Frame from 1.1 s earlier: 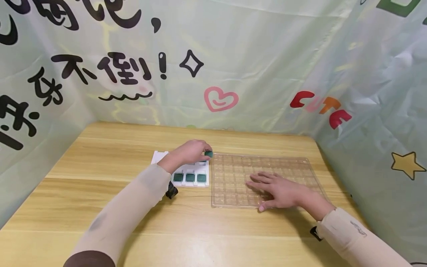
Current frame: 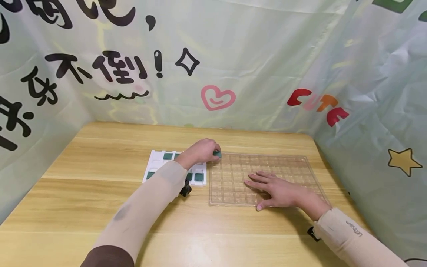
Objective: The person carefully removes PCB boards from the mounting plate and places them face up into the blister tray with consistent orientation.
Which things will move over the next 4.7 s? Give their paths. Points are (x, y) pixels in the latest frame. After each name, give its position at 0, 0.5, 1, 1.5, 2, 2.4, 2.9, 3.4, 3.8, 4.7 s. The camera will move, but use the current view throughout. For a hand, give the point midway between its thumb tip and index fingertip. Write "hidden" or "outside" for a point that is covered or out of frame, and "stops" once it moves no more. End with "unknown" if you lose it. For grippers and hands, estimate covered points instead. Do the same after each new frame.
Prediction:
left hand: (222, 158) (223, 160) (224, 159) (218, 163) (204, 167) (189, 170) (172, 170) (161, 174) (159, 177) (158, 178)

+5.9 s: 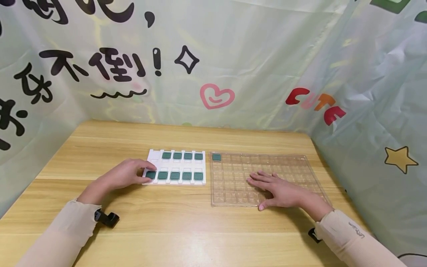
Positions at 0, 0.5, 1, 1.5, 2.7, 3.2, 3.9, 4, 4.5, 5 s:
small green square PCB: (151, 175) (150, 171) (153, 168) (160, 166) (190, 157) (204, 153) (218, 149) (220, 149) (225, 150) (226, 153)
left hand: (157, 177) (155, 173) (158, 170) (166, 168) (196, 158) (211, 154) (225, 151) (227, 150) (233, 151) (234, 154)

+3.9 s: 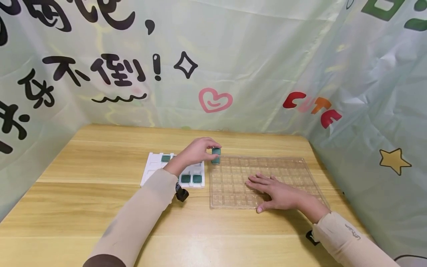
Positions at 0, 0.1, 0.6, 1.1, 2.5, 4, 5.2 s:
small green square PCB: (216, 151) (218, 151) (224, 152) (225, 156) (226, 158) stops
left hand: (224, 153) (226, 152) (231, 153) (232, 157) (233, 162) (213, 157) (174, 170)

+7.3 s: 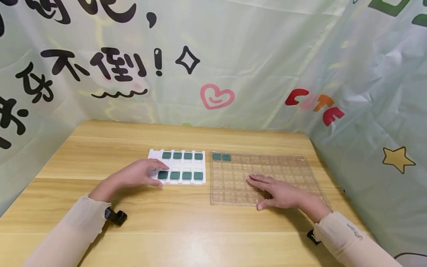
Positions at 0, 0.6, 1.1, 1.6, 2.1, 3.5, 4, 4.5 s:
small green square PCB: (163, 175) (163, 175) (163, 175) (164, 174) (163, 169) (177, 161) (190, 156) (202, 155)
left hand: (169, 178) (169, 177) (169, 177) (170, 177) (169, 172) (184, 164) (197, 159) (210, 158)

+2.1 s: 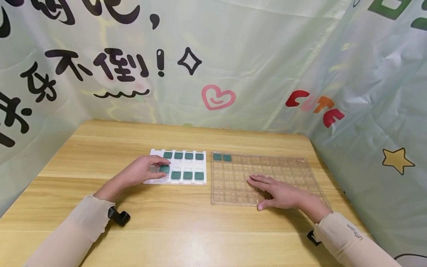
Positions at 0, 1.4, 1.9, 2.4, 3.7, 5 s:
small green square PCB: (164, 169) (178, 160) (192, 156) (203, 155) (219, 161) (218, 164)
left hand: (170, 171) (185, 163) (198, 159) (211, 158) (227, 164) (227, 167)

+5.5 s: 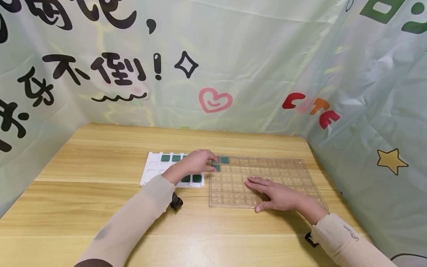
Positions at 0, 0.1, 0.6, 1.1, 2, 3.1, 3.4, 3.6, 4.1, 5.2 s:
left hand: (221, 168) (220, 167) (210, 165) (197, 164) (178, 160) (171, 158) stops

